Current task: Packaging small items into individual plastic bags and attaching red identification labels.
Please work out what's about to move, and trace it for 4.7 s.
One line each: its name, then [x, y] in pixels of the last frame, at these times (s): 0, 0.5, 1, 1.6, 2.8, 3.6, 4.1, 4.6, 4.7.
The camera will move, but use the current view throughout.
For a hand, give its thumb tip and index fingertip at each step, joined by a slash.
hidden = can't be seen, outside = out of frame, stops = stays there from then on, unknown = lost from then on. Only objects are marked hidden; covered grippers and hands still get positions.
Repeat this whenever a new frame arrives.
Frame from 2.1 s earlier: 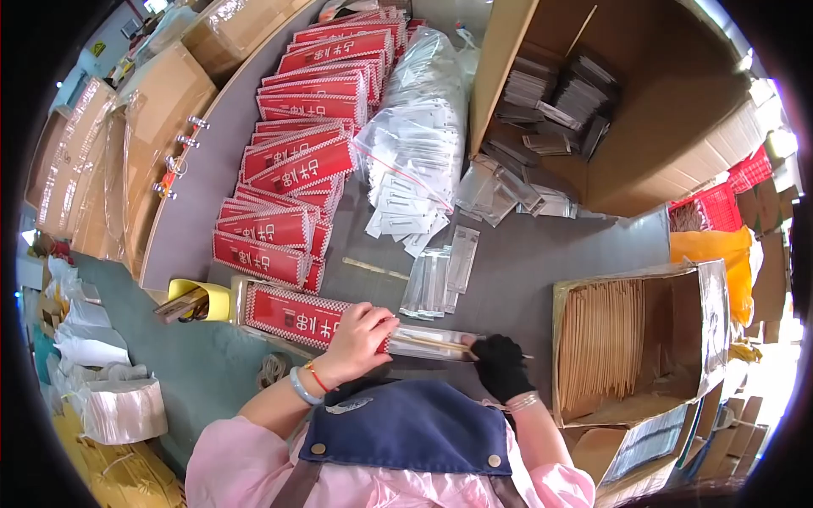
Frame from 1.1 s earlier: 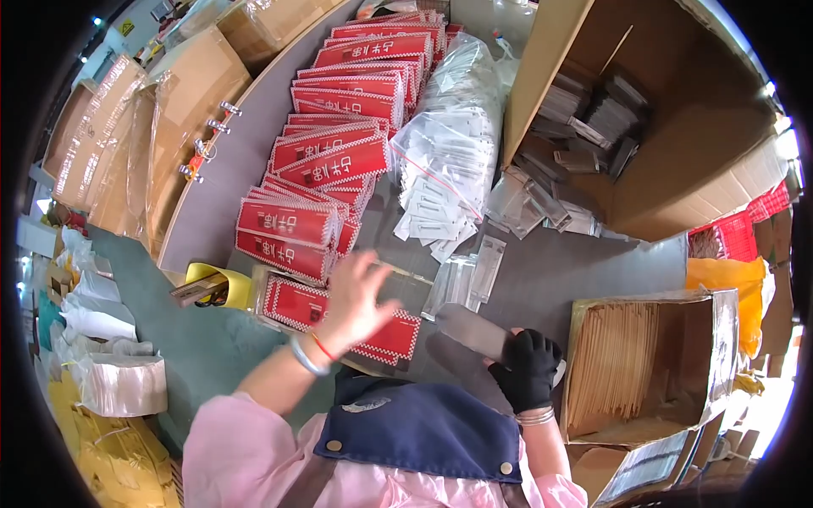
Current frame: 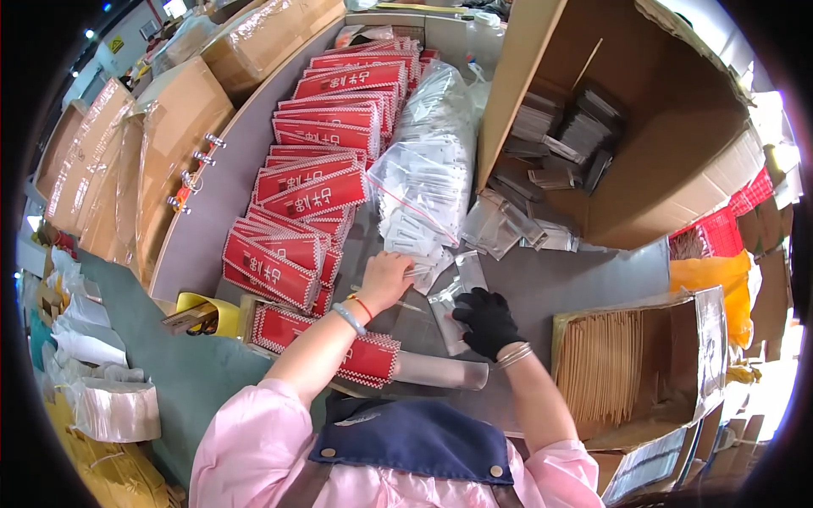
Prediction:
curved metal scoop: [434, 371] [434, 371] [434, 371] [434, 371] [454, 361] [436, 373] [457, 370] stops
red printed sleeve: [324, 344] [324, 344] [324, 344] [324, 344] [327, 321] [276, 249] stops
wooden chopsticks: hidden hidden hidden hidden hidden hidden hidden [608, 364] [580, 363]
clear flat packet: hidden hidden [473, 282] [466, 345] hidden hidden hidden hidden hidden
clear flat packet: hidden hidden hidden hidden hidden hidden hidden [474, 319] [467, 356]
white toothpick packet: [409, 269] [421, 296] hidden hidden hidden hidden hidden hidden hidden
left hand: [411, 278]/[411, 268] [413, 297]/[411, 290] [464, 275]/[476, 271] [450, 346]/[454, 335] [397, 358]/[401, 356] [403, 365]/[382, 314] [424, 324]/[422, 314] [464, 325]/[465, 313] [446, 359]/[442, 351]
right hand: [463, 337]/[452, 318] [578, 394]/[592, 384] [570, 404]/[575, 401] [600, 405]/[604, 399] [461, 386]/[478, 358] [426, 392]/[442, 360] [573, 400]/[586, 396] [593, 399]/[593, 402] [586, 395]/[584, 396]

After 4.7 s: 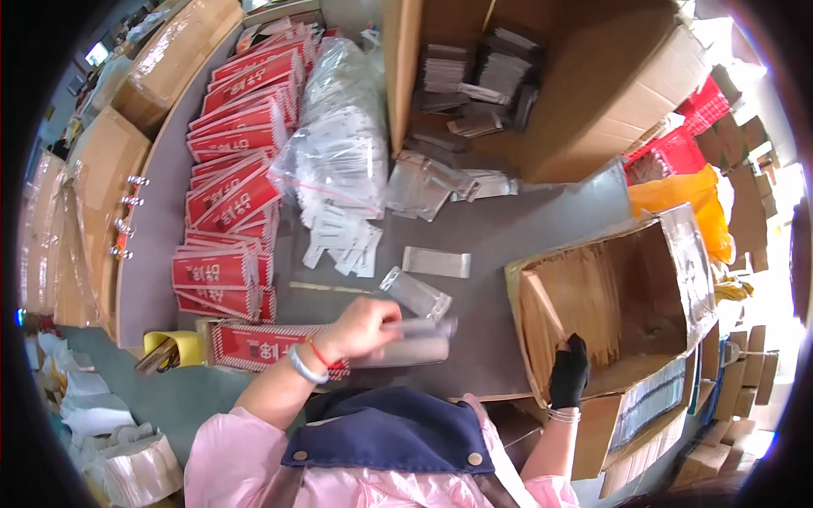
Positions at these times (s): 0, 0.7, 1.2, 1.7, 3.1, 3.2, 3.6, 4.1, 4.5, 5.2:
curved metal scoop: [399, 353] [399, 353] [422, 329] [415, 357] [397, 351] [397, 351] [397, 351] [397, 351] [397, 351] [426, 342]
red printed sleeve: [277, 349] [302, 351] [225, 290] [210, 304] stops
red printed sleeve: hidden hidden [281, 351] [280, 349] [273, 348] [273, 348] [273, 348] [282, 349] [296, 349] [208, 266]
wooden chopsticks: [549, 310] [404, 339] hidden hidden hidden hidden hidden hidden hidden hidden
wooden chopsticks: hidden hidden hidden hidden hidden hidden [579, 297] [396, 349] hidden hidden
clear flat packet: [422, 329] [402, 345] hidden hidden hidden hidden hidden hidden hidden hidden
clear flat packet: [436, 263] [436, 263] [436, 263] [436, 263] [438, 264] [439, 265] [392, 354] [389, 352] hidden hidden
left hand: [400, 337]/[394, 329] [382, 361]/[387, 328] [292, 290]/[293, 286] [360, 354]/[324, 308] [423, 275]/[424, 253] [427, 273]/[426, 254] [379, 359]/[380, 345] [361, 375]/[359, 339] [383, 366]/[385, 330] [358, 349]/[327, 305]
right hand: [563, 343]/[562, 344] [423, 347]/[427, 337] [436, 352]/[452, 322] [431, 377]/[436, 339] [551, 353]/[554, 348] [548, 354]/[553, 347] [575, 344]/[576, 338] [437, 353]/[432, 345] [388, 368]/[391, 343] [428, 365]/[439, 331]

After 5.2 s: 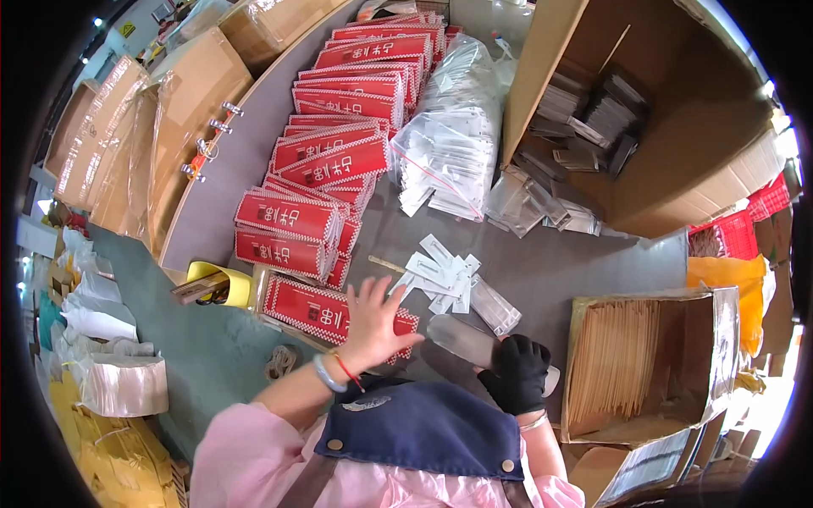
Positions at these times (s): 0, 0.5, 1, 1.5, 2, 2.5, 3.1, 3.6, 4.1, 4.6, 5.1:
curved metal scoop: [483, 349] [467, 357] [478, 355] [440, 347] [440, 347] [440, 347] [440, 347] [440, 347] [492, 339] [461, 356] [446, 346]
red printed sleeve: [338, 317] [332, 314] [334, 315] [334, 314] [334, 314] [334, 314] [332, 315] [358, 323] [282, 217] stops
red printed sleeve: hidden hidden hidden hidden hidden hidden hidden hidden [338, 317] [335, 315] [275, 241]
clear flat packet: [493, 305] [493, 305] [493, 305] [488, 298] [523, 303] [514, 306] [457, 349] hidden hidden hidden hidden
left hand: [416, 338]/[402, 288] [404, 336]/[386, 288] [408, 340]/[387, 287] [416, 314]/[418, 276] [459, 284]/[462, 263] [490, 314]/[501, 294] [399, 359]/[410, 324] [442, 350]/[457, 324] [382, 294]/[377, 255] [409, 340]/[389, 287] [431, 252]/[435, 237]
right hand: [479, 371]/[501, 342] [458, 375]/[475, 342] [469, 374]/[486, 343] [472, 329]/[492, 301] [586, 368]/[601, 360] [580, 395]/[589, 391] [509, 372]/[507, 358] [440, 355]/[453, 334] [489, 364]/[513, 334] [451, 375]/[467, 340] [580, 379]/[596, 374]

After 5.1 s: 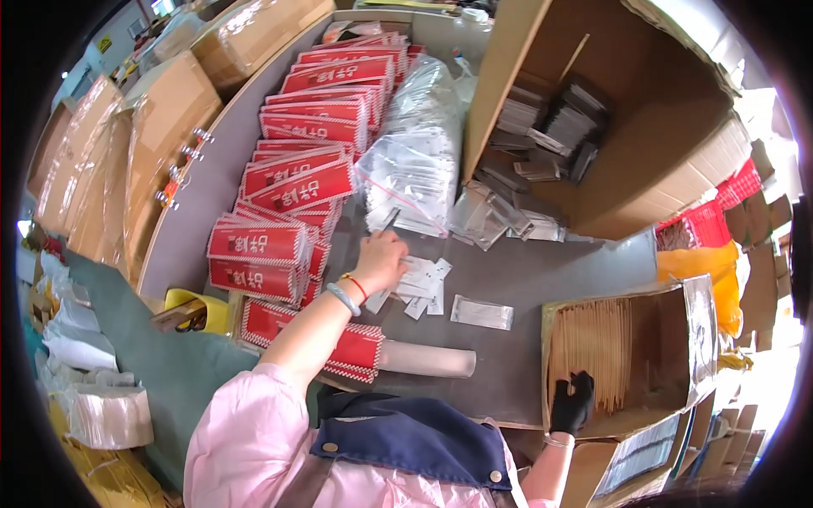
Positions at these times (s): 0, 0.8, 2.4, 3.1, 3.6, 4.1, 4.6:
curved metal scoop: [422, 361] [422, 361] [469, 350] [453, 368] [417, 364] stops
red printed sleeve: hidden hidden [329, 340] [310, 336] stops
left hand: [401, 269]/[404, 255] [470, 322]/[474, 308] [391, 337]/[379, 297] [389, 361]/[366, 310] [388, 363]/[366, 307] [407, 277]/[409, 267] [466, 320]/[470, 304]
right hand: [559, 380]/[574, 374] [560, 398]/[567, 394] [463, 372]/[481, 346] [444, 386]/[457, 355] [406, 384]/[420, 352] [557, 386]/[571, 381] [565, 398]/[564, 397]

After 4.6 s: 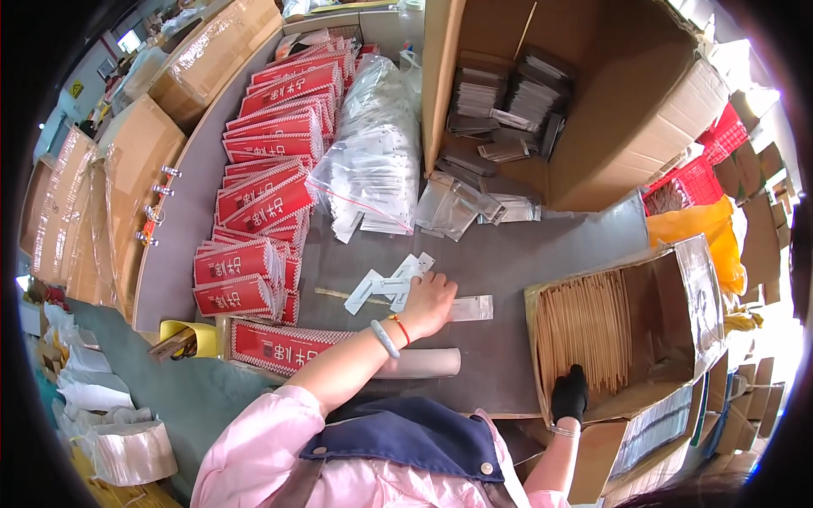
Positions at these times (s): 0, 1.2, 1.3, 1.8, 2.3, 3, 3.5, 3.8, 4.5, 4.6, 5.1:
curved metal scoop: [413, 363] [418, 356] [422, 357] [453, 329] [442, 352] [429, 368] [407, 364] stops
red printed sleeve: [292, 352] [311, 352] [312, 354] [228, 266] stops
red printed sleeve: hidden hidden hidden [315, 354] [294, 352] stops
bunch of clear packets: [460, 206] [460, 206] [460, 206] [460, 206] [460, 206] [460, 206] [460, 206] [467, 202] [448, 295] [445, 298] [451, 291]
bunch of white toothpick packets: [387, 284] [387, 284] [387, 284] [387, 284] [387, 284] [387, 284] [387, 286] [386, 274] [360, 262] [358, 275] [358, 275]
left hand: [448, 314]/[449, 297] [391, 375]/[399, 343] [391, 371]/[401, 351] [375, 345]/[365, 308] [374, 364]/[346, 318] [370, 364]/[339, 317] [407, 318]/[410, 287] [410, 290]/[415, 264] [374, 277]/[373, 245] [398, 291]/[390, 257] [409, 322]/[420, 302]
right hand: [565, 380]/[564, 379] [413, 376]/[422, 340] [420, 377]/[423, 340] [454, 352]/[474, 321] [441, 373]/[452, 338] [424, 389]/[432, 354] [462, 271]/[479, 240] [469, 190]/[485, 162] [442, 283]/[454, 251] [451, 297]/[464, 265] [575, 372]/[593, 364]

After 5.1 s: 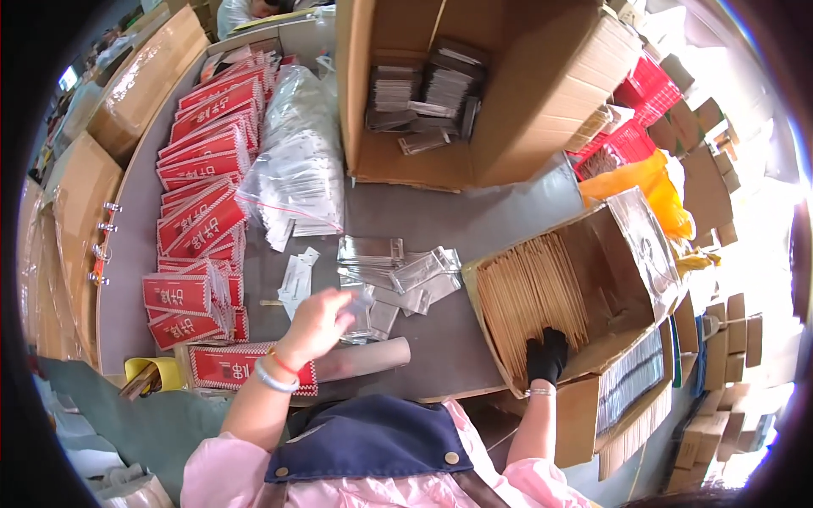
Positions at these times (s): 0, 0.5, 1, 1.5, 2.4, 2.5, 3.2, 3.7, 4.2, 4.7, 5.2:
curved metal scoop: [360, 359] [360, 359] [360, 359] [360, 359] [382, 358] [379, 362] [357, 359] [357, 359] [357, 359] [357, 359] [361, 351]
red printed sleeve: [249, 368] [249, 368] [249, 370] [265, 368] [172, 293] stops
red printed sleeve: hidden hidden hidden hidden [250, 366] [248, 366] [250, 368] [250, 368] [250, 368] [269, 371] [240, 353]
wooden chopsticks: hidden hidden hidden hidden hidden hidden hidden hidden [489, 306] [378, 351] hidden
clear flat packet: [356, 307] [373, 358] [367, 359] hidden hidden hidden hidden hidden hidden hidden hidden
clear flat packet: hidden hidden hidden hidden hidden hidden [356, 311] [348, 313] [366, 359] [376, 358] hidden
white toothpick packet: hidden hidden hidden hidden hidden hidden [317, 284] [348, 293] hidden hidden hidden
left hand: [352, 320]/[358, 298] [363, 372]/[378, 341] [322, 391]/[315, 353] [347, 370]/[344, 342] [322, 365]/[282, 329] [321, 365]/[282, 328] [317, 298]/[309, 298] [348, 315]/[336, 298] [347, 375]/[348, 348] [345, 381]/[340, 346] [326, 363]/[329, 361]
right hand: [531, 341]/[548, 330] [548, 337]/[554, 329] [435, 360]/[418, 345] [354, 369]/[357, 351] [387, 379]/[388, 343] [382, 381]/[383, 347] [534, 335]/[548, 323] [525, 340]/[530, 337] [516, 338]/[518, 328] [413, 347]/[408, 339] [381, 371]/[382, 336]

